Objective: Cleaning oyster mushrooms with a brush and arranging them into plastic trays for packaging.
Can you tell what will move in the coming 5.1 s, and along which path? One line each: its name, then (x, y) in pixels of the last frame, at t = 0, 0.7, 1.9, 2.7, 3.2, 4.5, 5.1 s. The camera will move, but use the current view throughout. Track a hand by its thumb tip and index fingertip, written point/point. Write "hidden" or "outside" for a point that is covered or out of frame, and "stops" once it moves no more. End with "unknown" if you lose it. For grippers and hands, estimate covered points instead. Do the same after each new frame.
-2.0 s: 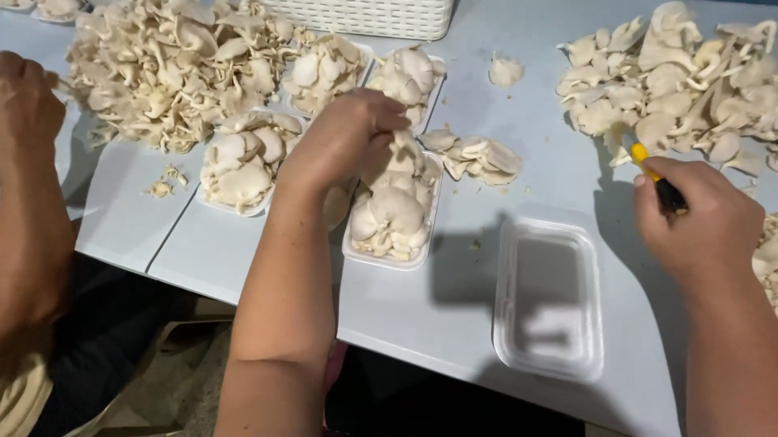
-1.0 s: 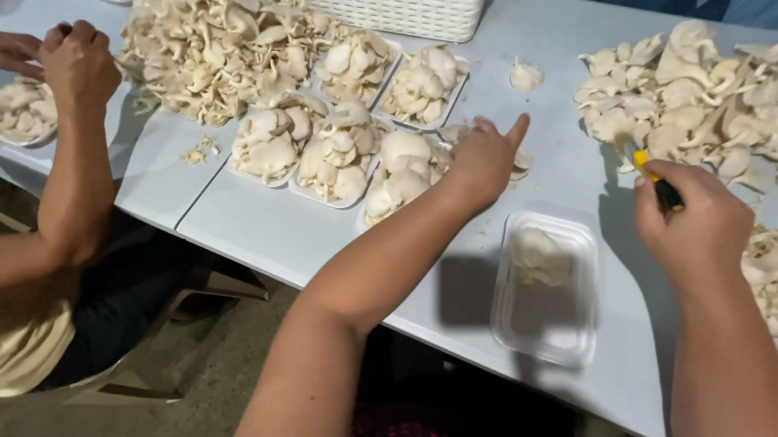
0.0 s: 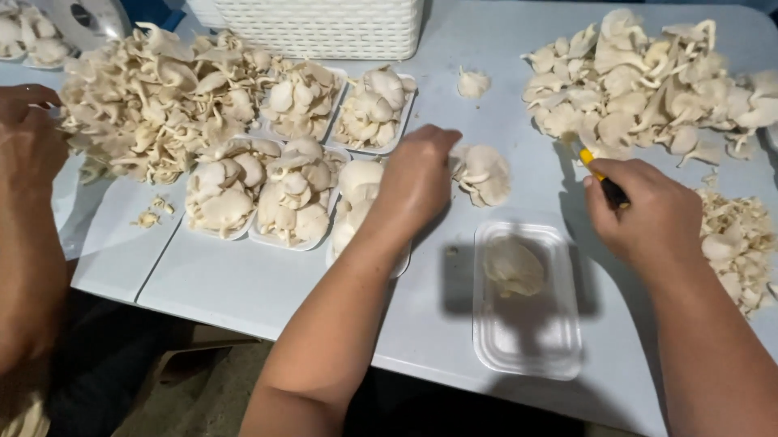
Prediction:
yellow and black brush: (593, 166) (590, 168) (583, 174) (574, 172) (577, 170) (612, 146) (643, 138)
oyster mushroom cluster: (452, 161) (473, 124) (491, 140) (471, 126) (455, 122) (500, 145) (569, 242)
left hand: (434, 158)/(458, 132) (465, 150)/(469, 129) (473, 145)/(472, 134) (447, 125)/(444, 127) (435, 118)/(434, 108) (507, 180)/(471, 111) (561, 256)/(558, 224)
right hand: (594, 180)/(594, 164) (596, 178)/(593, 166) (611, 191)/(603, 180) (611, 175)/(596, 169) (602, 176)/(593, 167) (660, 158)/(638, 147) (684, 141)/(666, 138)

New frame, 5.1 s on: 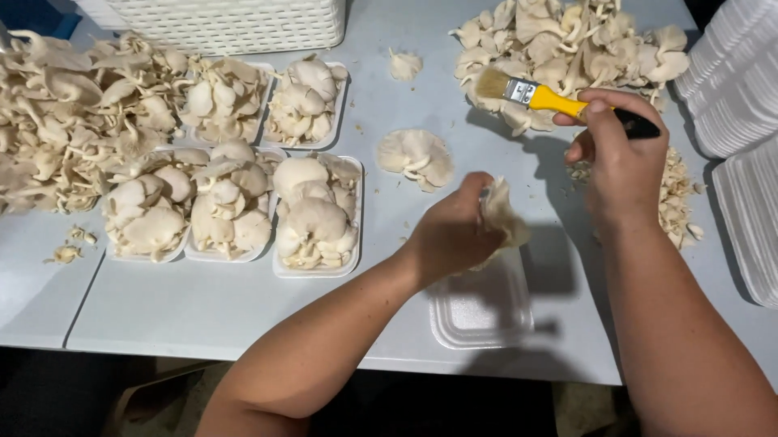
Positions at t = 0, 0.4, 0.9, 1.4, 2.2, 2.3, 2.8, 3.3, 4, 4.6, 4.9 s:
yellow and black brush: (559, 103) (560, 103) (555, 105) (552, 104) (556, 101) (556, 99) (534, 120) (537, 124) (566, 106) (543, 126) (492, 174)
oyster mushroom cluster: (502, 215) (495, 238) (506, 247) (483, 257) stops
fan-shaped oyster mushroom: (415, 157) (415, 157) (415, 157) (415, 157) (422, 156) (422, 144) (417, 125) (416, 135) (411, 125) (422, 154) (422, 154)
left hand: (499, 228)/(494, 197) (489, 257)/(492, 183) (473, 242)/(514, 249) (469, 233)/(499, 224) (424, 154)/(426, 142) (421, 145)/(418, 137) (400, 136)/(396, 119) (427, 145)/(396, 110) (412, 133)/(390, 108) (408, 64)/(395, 62) (472, 72)/(475, 22)
right hand: (594, 102)/(579, 101) (594, 102)/(579, 99) (585, 103)/(573, 103) (585, 105)/(574, 105) (589, 101)/(582, 103) (595, 99)/(584, 99) (573, 116)/(562, 113) (579, 120)/(564, 115) (588, 105)/(582, 99) (537, 144)/(538, 137) (489, 192)/(484, 190)

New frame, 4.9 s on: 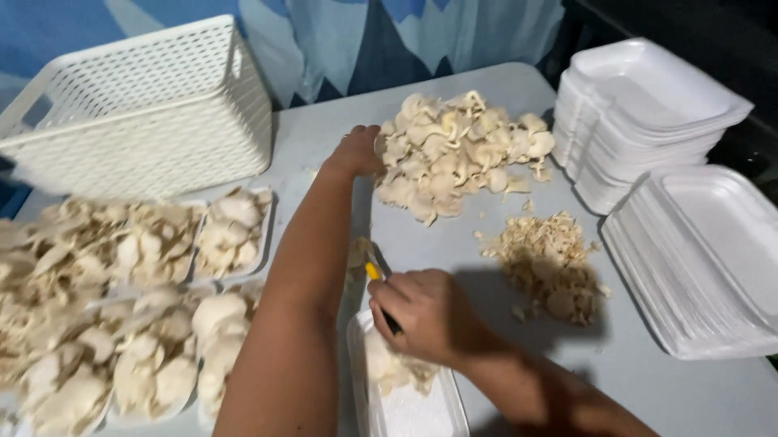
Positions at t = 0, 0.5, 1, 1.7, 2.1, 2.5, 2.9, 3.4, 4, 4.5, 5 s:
yellow and black brush: (377, 282) (388, 259) (466, 193) (463, 194) (454, 200) (453, 207) (448, 217) (448, 216) (414, 238) (413, 247) (415, 240)
bunch of loose oyster mushrooms: (411, 182) (411, 181) (415, 203) (404, 215) stops
small thin-stemmed mushroom: hidden hidden (356, 135) (361, 148) (363, 153) (385, 174) (376, 217) (376, 231) (376, 250) (365, 244) (364, 251)
left hand: (384, 170)/(379, 130) (397, 168)/(393, 131) (394, 207)/(396, 185) (336, 148)/(338, 136) (364, 154)/(359, 156) (393, 187)/(393, 173) (375, 228)/(380, 213) (389, 211)/(391, 209) (376, 255)/(375, 239) (362, 250)/(367, 231) (363, 258)/(367, 229)
right hand: (376, 299)/(373, 297) (382, 286)/(383, 271) (460, 214)/(461, 203) (461, 211)/(458, 204) (448, 222)/(453, 217) (448, 224)/(451, 212) (445, 229)/(447, 219) (445, 228)/(449, 219) (428, 231)/(420, 229) (431, 240)/(420, 244) (440, 234)/(429, 235)

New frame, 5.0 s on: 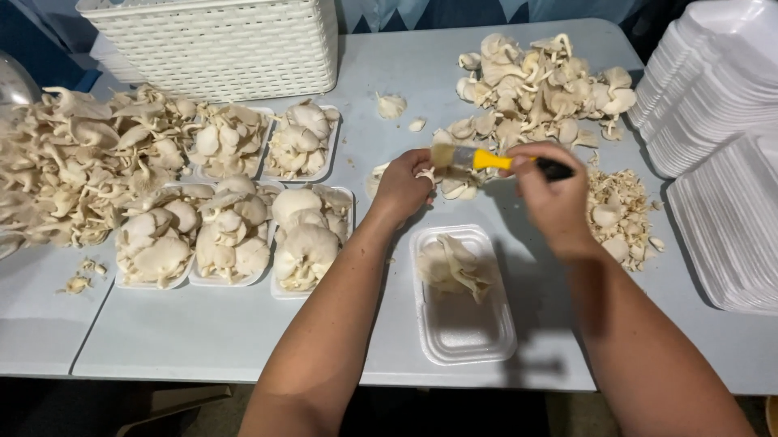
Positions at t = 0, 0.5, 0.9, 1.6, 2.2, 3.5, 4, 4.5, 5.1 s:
yellow and black brush: (495, 161) (581, 118) (613, 110) (564, 122) (507, 154) (467, 185) (491, 177) (497, 170) (493, 171)
small thin-stemmed mushroom: (427, 176) (447, 179) (543, 144) hidden hidden hidden hidden hidden hidden
white-capped oyster mushroom: hidden hidden hidden (434, 172) (417, 158) (404, 158) (409, 174) (416, 183) (419, 185)
left hand: (428, 181)/(433, 156) (447, 181)/(463, 172) (549, 154)/(566, 126) (434, 175)/(441, 159) (401, 161)/(404, 144) (408, 173)/(405, 153) (420, 183)/(415, 168) (428, 190)/(423, 176) (429, 196)/(429, 178)
right hand: (520, 159)/(509, 159) (609, 120)/(598, 119) (638, 117)/(632, 109) (592, 120)/(583, 117) (543, 147)/(529, 146) (488, 189)/(475, 190) (509, 173)/(496, 178) (518, 171)/(509, 170) (512, 174)/(505, 172)

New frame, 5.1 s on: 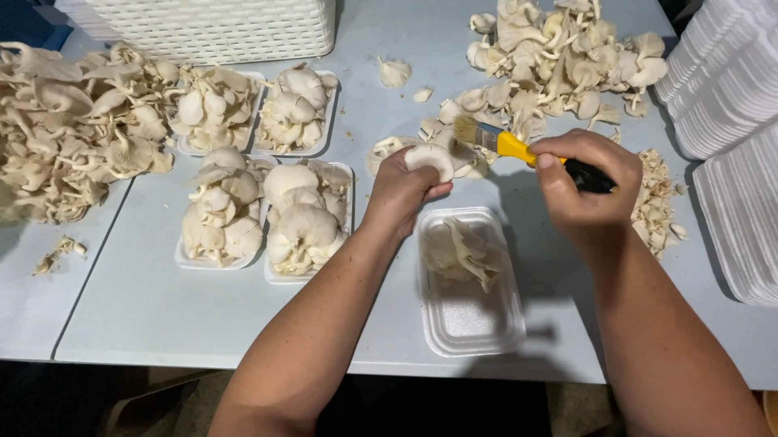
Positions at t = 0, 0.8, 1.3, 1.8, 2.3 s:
yellow and black brush: (519, 149) (521, 154) (504, 170) (518, 175) (510, 173)
left hand: (440, 175)/(440, 154) (441, 170)/(445, 149) (434, 172)/(443, 153) (428, 180)/(443, 156) (438, 181)/(455, 171)
right hand: (543, 153)/(533, 151) (561, 151)/(542, 149) (531, 166)/(518, 167) (548, 167)/(534, 172) (540, 160)/(533, 177)

